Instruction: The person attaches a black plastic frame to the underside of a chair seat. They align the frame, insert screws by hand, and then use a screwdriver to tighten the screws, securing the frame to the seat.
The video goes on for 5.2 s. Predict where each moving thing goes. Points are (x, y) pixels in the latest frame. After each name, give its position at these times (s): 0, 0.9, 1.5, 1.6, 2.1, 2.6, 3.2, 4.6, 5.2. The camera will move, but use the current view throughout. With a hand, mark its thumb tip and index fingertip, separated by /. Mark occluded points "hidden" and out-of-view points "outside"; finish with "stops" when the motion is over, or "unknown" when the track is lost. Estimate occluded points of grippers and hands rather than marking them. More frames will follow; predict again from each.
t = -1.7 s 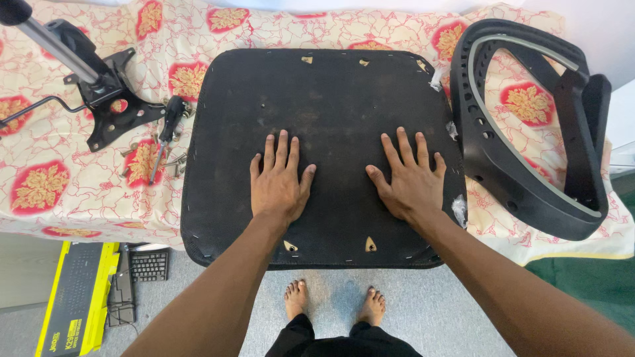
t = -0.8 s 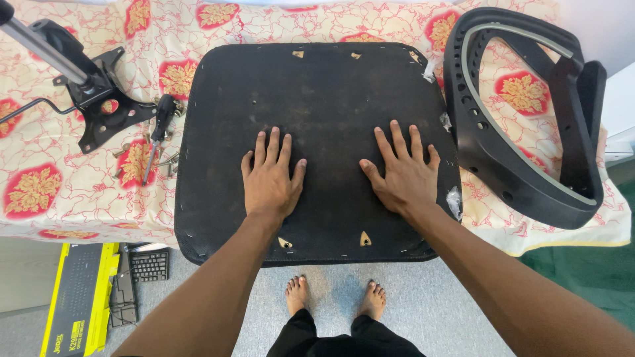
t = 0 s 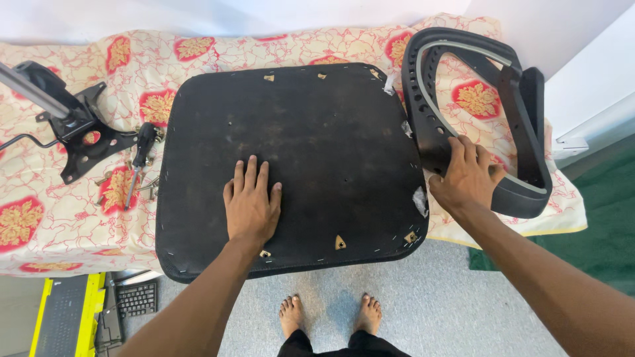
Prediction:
black plastic armrest frame with grey trim: (471, 124) (474, 112) (481, 105) (476, 101) (395, 126) (330, 185) (304, 258) (345, 263) (338, 256)
left hand: (278, 185)/(263, 163) (293, 184)/(270, 168) (301, 190)/(273, 173) (302, 191)/(273, 174) (290, 142)/(265, 152) (191, 188)/(156, 202) (174, 275)/(162, 286) (269, 305)/(265, 306) (263, 299)/(261, 297)
right hand: (436, 181)/(454, 139) (451, 182)/(472, 151) (460, 176)/(480, 140) (455, 181)/(476, 141) (424, 213)/(419, 173) (432, 240)/(404, 227) (413, 294)/(389, 286) (435, 246)/(449, 223) (422, 246)/(434, 224)

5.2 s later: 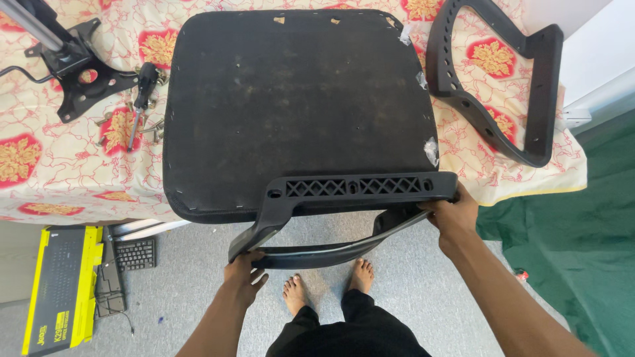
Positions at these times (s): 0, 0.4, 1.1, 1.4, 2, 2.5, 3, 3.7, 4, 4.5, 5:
left hand: (260, 254)/(258, 253) (264, 254)/(260, 253) (239, 255)/(235, 232) (256, 243)/(261, 236) (273, 209)/(274, 229) (271, 209)/(273, 226) (268, 197)/(263, 234) (294, 199)/(289, 177) stops

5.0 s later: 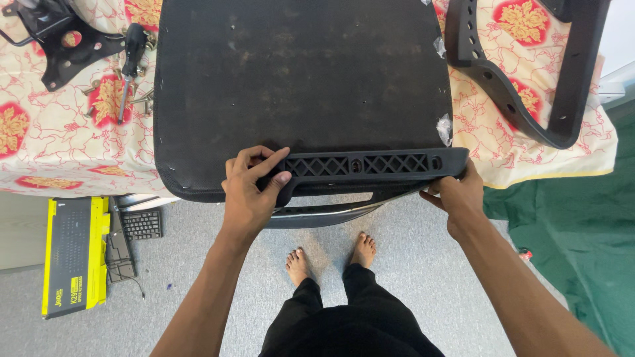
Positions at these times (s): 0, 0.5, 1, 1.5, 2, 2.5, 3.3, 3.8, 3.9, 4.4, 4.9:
black plastic armrest frame with grey trim: (350, 179) (351, 180) (349, 184) (345, 176) (347, 175) (338, 174) (339, 179) (342, 175) stops
small metal screw: hidden hidden hidden hidden hidden hidden (131, 93) (317, 113) (325, 128) (323, 133) (322, 137)
left hand: (292, 177)/(290, 156) (291, 178)/(289, 156) (293, 181)/(293, 158) (291, 170)/(293, 154) (237, 100)/(232, 99) (148, 112)/(152, 99) (138, 89)/(137, 84) (313, 118)/(303, 93) (317, 130)/(309, 104) (318, 135)/(311, 106) (331, 186)/(325, 151)
right hand: (434, 183)/(441, 157) (432, 174)/(480, 140) (301, 176)/(304, 159) (300, 167)/(298, 154) (298, 161)/(297, 155) (293, 163)/(295, 156) (294, 163)/(295, 159) (314, 154)/(318, 111) (320, 148)/(320, 105) (328, 131)/(324, 128) (329, 133)/(325, 126)

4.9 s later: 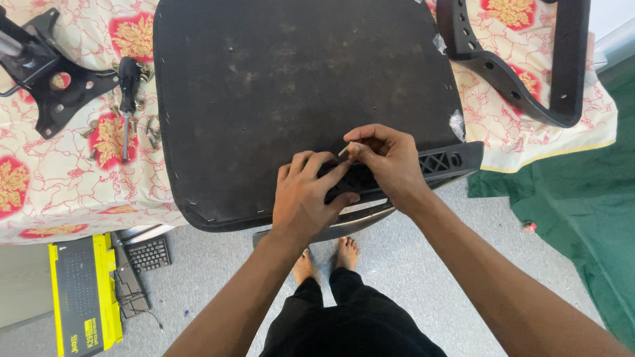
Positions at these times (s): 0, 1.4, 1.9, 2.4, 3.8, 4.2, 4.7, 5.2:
small metal screw: (344, 151) (381, 178) (376, 175) (382, 173) (381, 175) (380, 173) hidden hidden
right hand: (352, 146)/(346, 139) (384, 180)/(383, 170) (377, 178)/(382, 170) (371, 186)/(395, 180) (379, 182)/(386, 172) (381, 176)/(386, 172) (369, 168)/(391, 179) (371, 173)/(393, 176)

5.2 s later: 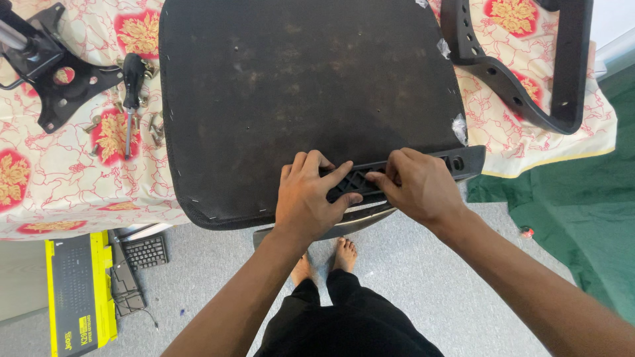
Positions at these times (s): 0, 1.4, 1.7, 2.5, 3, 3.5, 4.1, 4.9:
right hand: (371, 176)/(394, 179) (385, 179)/(386, 172) (380, 184)/(394, 176) (383, 182)/(381, 173) (382, 187)/(385, 169) (386, 187)/(383, 171) (385, 181)/(382, 172) (382, 183)/(394, 176)

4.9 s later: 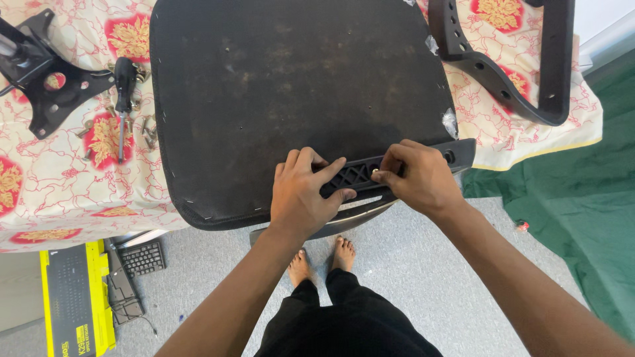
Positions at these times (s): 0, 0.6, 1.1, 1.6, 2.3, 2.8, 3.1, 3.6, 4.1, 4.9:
left hand: (356, 197)/(344, 163) (355, 197)/(344, 163) (355, 196)/(344, 162) (356, 196)/(345, 162) (356, 197)/(345, 161) (357, 197)/(344, 162) (356, 197)/(344, 161) (356, 198)/(344, 163) (355, 198)/(344, 162) (138, 133)/(138, 119)
right hand: (377, 177)/(388, 170) (375, 180)/(384, 171) (370, 175)/(384, 168) (368, 178)/(389, 175) (381, 191)/(379, 169) (378, 177)/(380, 168) (370, 170)/(385, 176) (371, 170)/(384, 168) (369, 164)/(377, 167) (350, 171)/(356, 165)

